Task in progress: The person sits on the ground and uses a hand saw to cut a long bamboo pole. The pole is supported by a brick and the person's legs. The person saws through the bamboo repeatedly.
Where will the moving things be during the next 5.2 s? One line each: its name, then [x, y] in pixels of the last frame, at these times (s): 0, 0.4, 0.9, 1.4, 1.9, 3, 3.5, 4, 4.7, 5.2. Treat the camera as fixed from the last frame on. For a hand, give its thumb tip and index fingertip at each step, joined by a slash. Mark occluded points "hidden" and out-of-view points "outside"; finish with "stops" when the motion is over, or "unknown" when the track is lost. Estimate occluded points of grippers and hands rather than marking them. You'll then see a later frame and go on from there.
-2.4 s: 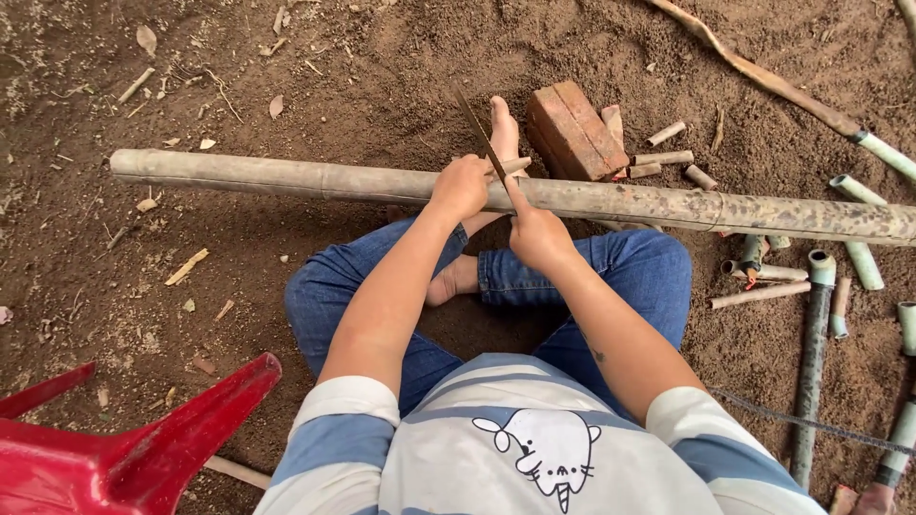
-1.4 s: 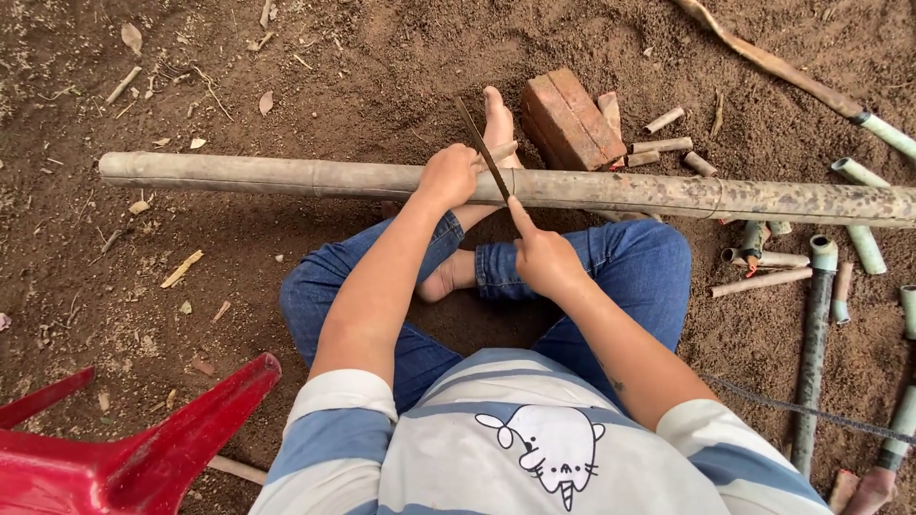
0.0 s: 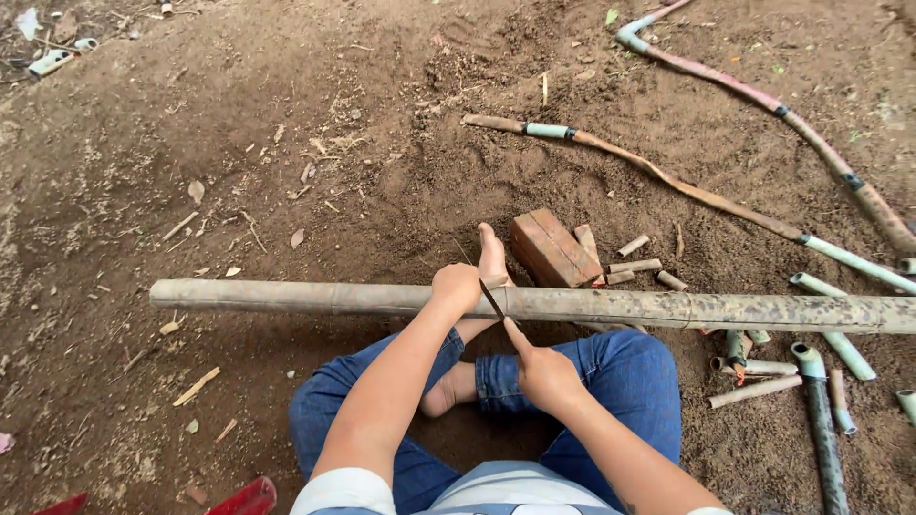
thin metal saw blade: [484, 286] [480, 281] [476, 278] [467, 268] [479, 290] [484, 271] [472, 258] stops
left hand: [468, 283]/[467, 288] [468, 285]/[465, 289] [468, 294]/[463, 298] [469, 299]/[464, 303] [467, 303]/[468, 302] [464, 291]/[461, 290] [469, 282]/[464, 287] [467, 279]/[461, 283] stops
right hand: [526, 357]/[512, 323] [516, 340]/[503, 308] [510, 343]/[495, 301] [508, 336]/[492, 296] [516, 355]/[505, 312] [513, 337]/[513, 316] [510, 325]/[504, 289] [512, 336]/[503, 301] [518, 345]/[509, 308] [510, 328]/[503, 293]

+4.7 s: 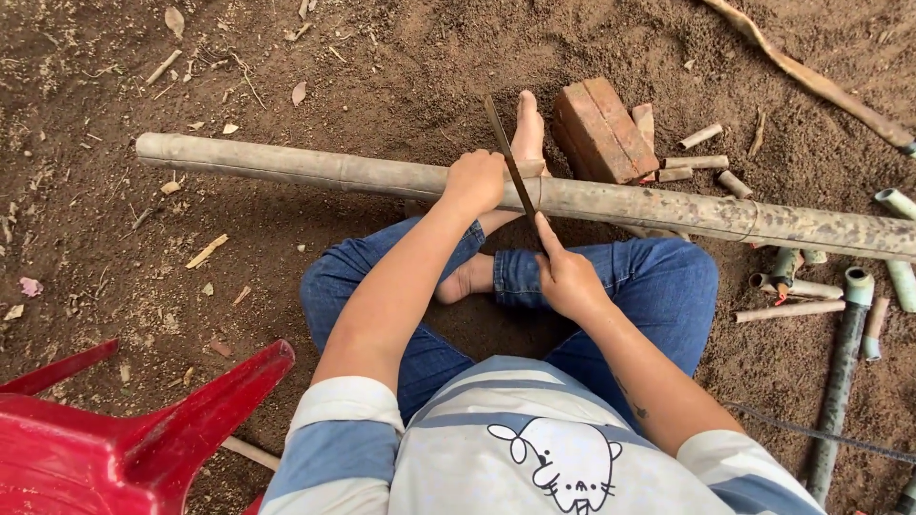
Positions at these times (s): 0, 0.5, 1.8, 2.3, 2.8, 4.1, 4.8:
short thin bamboo stick: [521, 167] [523, 168] [518, 185] stops
left hand: [499, 169]/[494, 170] [496, 169]/[497, 174] [489, 183]/[489, 186] [494, 193]/[494, 189] [494, 190]/[493, 190] [491, 188]/[485, 193] [488, 190]/[484, 191]
right hand: [544, 256]/[540, 214] [538, 236]/[535, 196] [525, 236]/[522, 200] [519, 241]/[522, 191] [522, 240]/[524, 194] [521, 250]/[523, 207] [521, 267]/[533, 214]

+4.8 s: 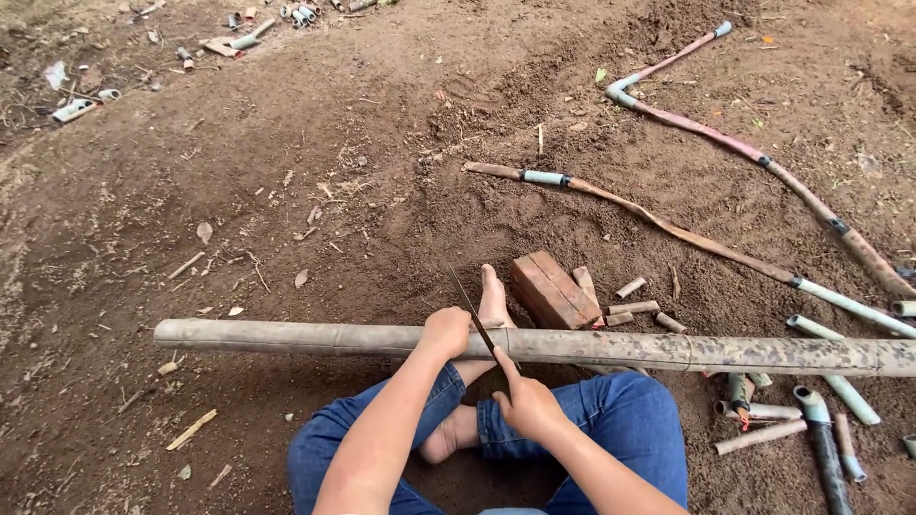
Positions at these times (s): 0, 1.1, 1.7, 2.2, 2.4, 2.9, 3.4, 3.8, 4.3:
left hand: [463, 330]/[459, 332] [459, 326]/[460, 325] [460, 325]/[462, 326] [456, 325]/[457, 322] [465, 312]/[460, 318] [469, 303]/[464, 314] stops
right hand: [500, 398]/[503, 347] [495, 391]/[498, 341] [497, 387]/[497, 340] [496, 384]/[496, 338] [499, 387]/[500, 340] [501, 387]/[502, 339] [511, 392]/[508, 344] [500, 370]/[498, 337] [491, 359]/[489, 326]

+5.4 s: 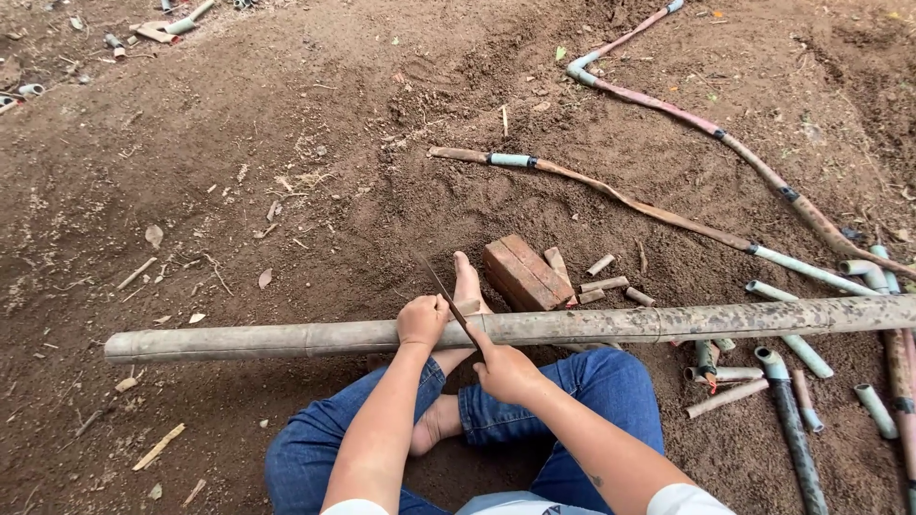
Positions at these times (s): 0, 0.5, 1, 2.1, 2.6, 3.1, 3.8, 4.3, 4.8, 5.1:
right hand: [481, 359]/[473, 328] [470, 348]/[462, 314] [468, 346]/[462, 313] [467, 343]/[461, 311] [472, 356]/[467, 321] [481, 368]/[474, 334] [473, 351]/[467, 318] [480, 357]/[473, 327] [480, 364]/[476, 330] [467, 347]/[462, 313]

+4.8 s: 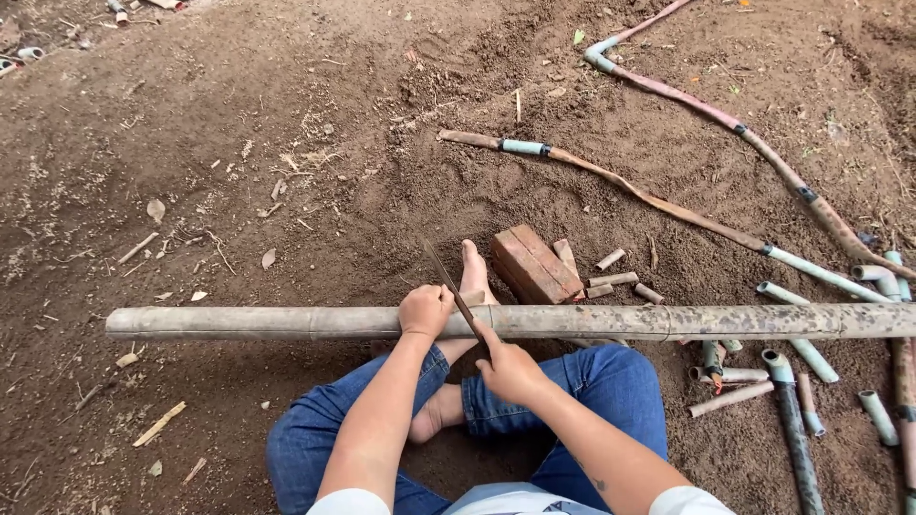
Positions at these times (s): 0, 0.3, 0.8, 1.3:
right hand: [483, 356]/[479, 321] [470, 338]/[466, 304] stops

